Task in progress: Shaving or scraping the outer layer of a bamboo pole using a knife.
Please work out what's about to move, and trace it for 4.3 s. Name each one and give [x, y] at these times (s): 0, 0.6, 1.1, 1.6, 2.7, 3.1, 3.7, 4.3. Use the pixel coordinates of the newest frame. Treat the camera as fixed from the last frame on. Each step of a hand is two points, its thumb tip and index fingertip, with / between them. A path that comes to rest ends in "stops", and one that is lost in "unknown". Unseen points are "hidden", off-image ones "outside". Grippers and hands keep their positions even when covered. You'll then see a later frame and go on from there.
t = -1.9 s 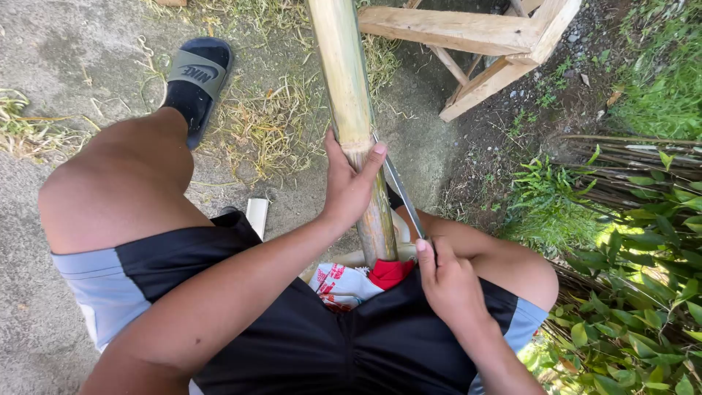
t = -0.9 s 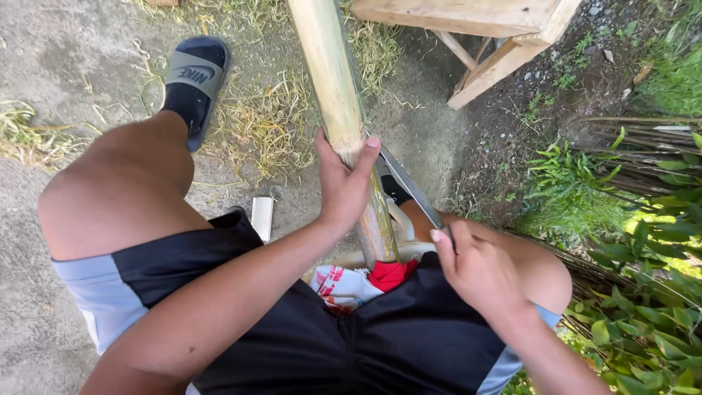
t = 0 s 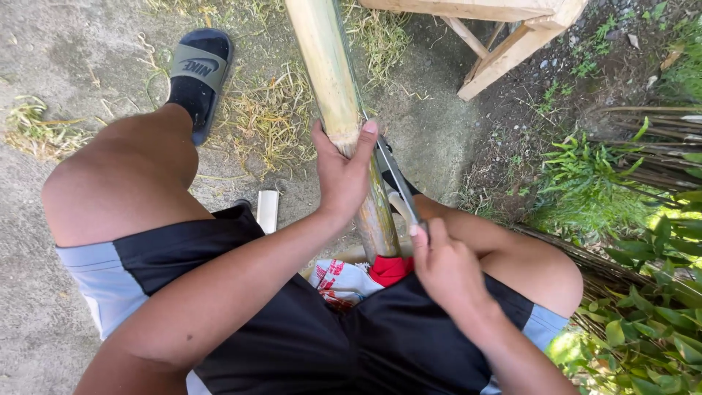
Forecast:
long metal knife: [407, 199] [417, 198] [440, 193] [398, 202] [402, 200] [428, 196] [403, 198] [416, 192]
right hand: [417, 231]/[429, 233] [426, 227]/[446, 233] [451, 221]/[477, 226] [404, 233]/[422, 241] [408, 233]/[424, 240] [440, 225]/[459, 227] [408, 230]/[422, 236] [423, 223]/[442, 230]

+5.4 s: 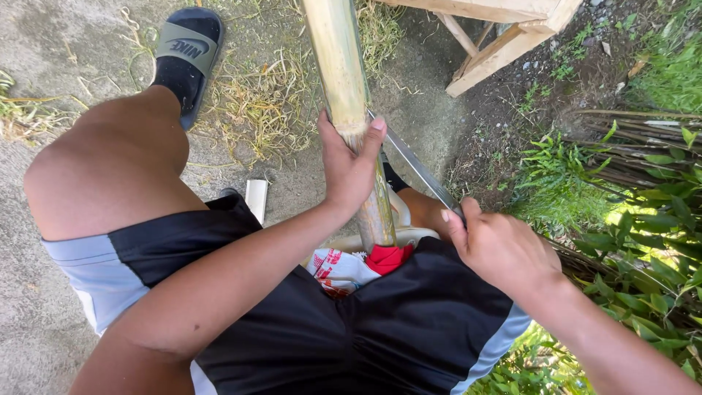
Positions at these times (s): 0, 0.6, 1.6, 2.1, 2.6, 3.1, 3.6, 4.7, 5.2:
long metal knife: [435, 188] [421, 198] [428, 193] [412, 184] [428, 185] [409, 187] [425, 182] [428, 174] [392, 188]
right hand: [450, 216]/[472, 218] [433, 225]/[446, 227] [440, 221]/[456, 222] [419, 206]/[428, 208] [438, 210]/[451, 211] [414, 210]/[423, 213] [436, 205]/[449, 205] [442, 195]/[453, 197] [396, 219]/[404, 230]

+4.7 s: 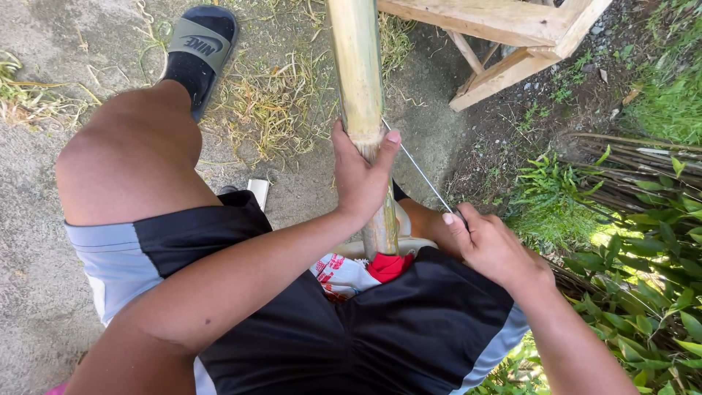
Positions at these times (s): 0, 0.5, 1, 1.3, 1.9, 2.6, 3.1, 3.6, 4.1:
long metal knife: [437, 194] [400, 205] [435, 199] [415, 205] [422, 207] [408, 196] [396, 196] [399, 188] [387, 172]
partly shaved bamboo pole: [362, 103] [359, 109] [360, 105] [358, 106] [359, 105] [356, 104] [358, 105] [364, 110] [378, 129]
left hand: [395, 135]/[351, 115] [386, 131]/[351, 121] [393, 137]/[350, 116] [387, 134]/[350, 117] [389, 140]/[352, 116] [382, 135]/[349, 119] [377, 132]/[341, 114] [374, 136]/[356, 121] [379, 105]/[339, 49]
right hand: [449, 215]/[459, 218] [402, 236]/[409, 247] [445, 220]/[455, 225] [420, 230]/[427, 233] [430, 232]/[437, 239] [413, 219]/[424, 216] [401, 222]/[413, 215] [407, 208]/[416, 218] [394, 193]/[408, 210]

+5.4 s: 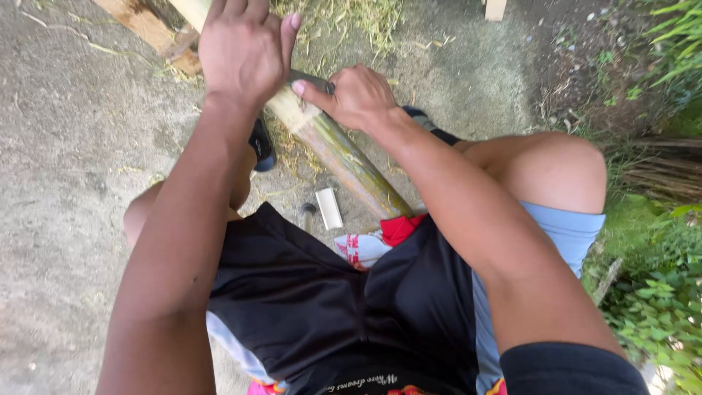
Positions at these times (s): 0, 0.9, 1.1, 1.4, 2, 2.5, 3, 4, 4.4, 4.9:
long metal knife: [306, 81] [317, 90] [313, 73] [314, 105] [315, 97] [312, 89] [337, 74] [375, 158] [381, 147] [376, 150]
partly shaved bamboo pole: [271, 94] [271, 94] [271, 94] [271, 94] [271, 94] [271, 94] [271, 94] [251, 90] [257, 83] [263, 77]
left hand: [285, 12]/[267, 29] [307, 32]/[278, 51] [307, 21]/[272, 47] [300, 47]/[274, 64] [312, 39]/[274, 60] [309, 22]/[276, 46] [195, 74]/[205, 65] [301, 106]/[267, 95] [306, 98]/[276, 98] [314, 94]/[275, 92]
right hand: [292, 89]/[348, 105] [306, 103]/[356, 117] [305, 90]/[355, 111] [314, 114]/[362, 120] [307, 111]/[356, 122] [298, 90]/[351, 109] [346, 85]/[391, 109] [369, 175]/[395, 188] [364, 156]/[411, 180] [365, 158]/[393, 186]

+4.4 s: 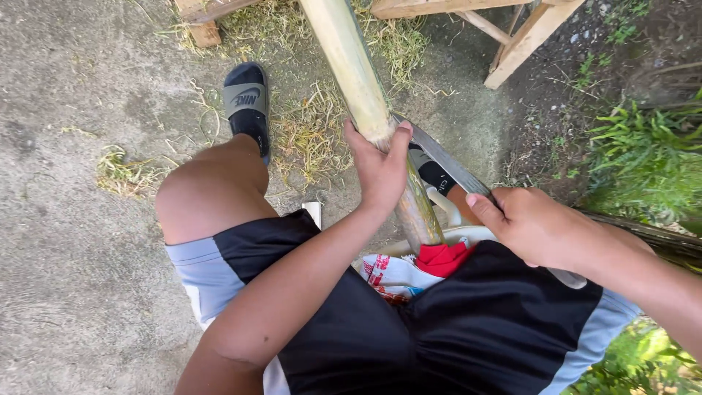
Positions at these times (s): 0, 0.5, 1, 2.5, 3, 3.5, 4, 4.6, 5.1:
long metal knife: [477, 190] [477, 192] [485, 181] [449, 159] [471, 190] [488, 174] [460, 196] [475, 189] [468, 191]
partly shaved bamboo pole: [365, 97] [371, 94] [368, 95] [366, 81] [361, 86] [360, 97] stops
right hand: [465, 195]/[493, 225] [470, 197]/[479, 227] [478, 187]/[519, 230] [441, 161]/[458, 200] [480, 199]/[481, 231] [482, 178]/[520, 216] [461, 204]/[482, 244] [476, 191]/[505, 227] [478, 194]/[503, 233]

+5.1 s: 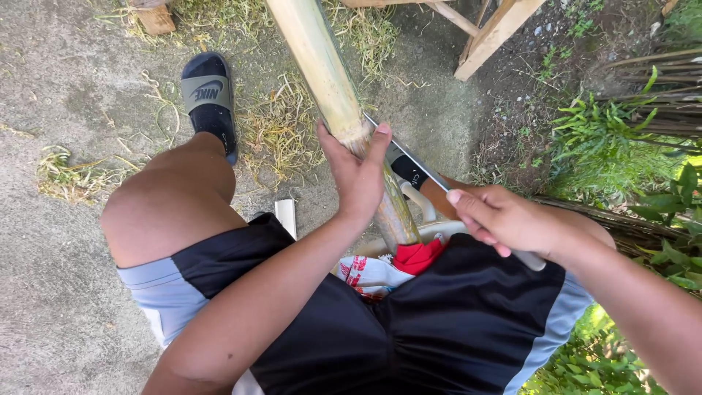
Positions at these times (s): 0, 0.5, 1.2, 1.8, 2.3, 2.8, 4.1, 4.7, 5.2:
long metal knife: [446, 189] [441, 191] [431, 199] [458, 183] [456, 173] [456, 179] [443, 192] [440, 184] [461, 170]
right hand: [457, 192]/[482, 230] [452, 200]/[469, 237] [443, 207]/[455, 247] [455, 189]/[476, 225] [460, 181]/[485, 207] [465, 184]/[490, 215] [453, 201]/[467, 238] [449, 191]/[470, 228] [456, 175]/[499, 211]

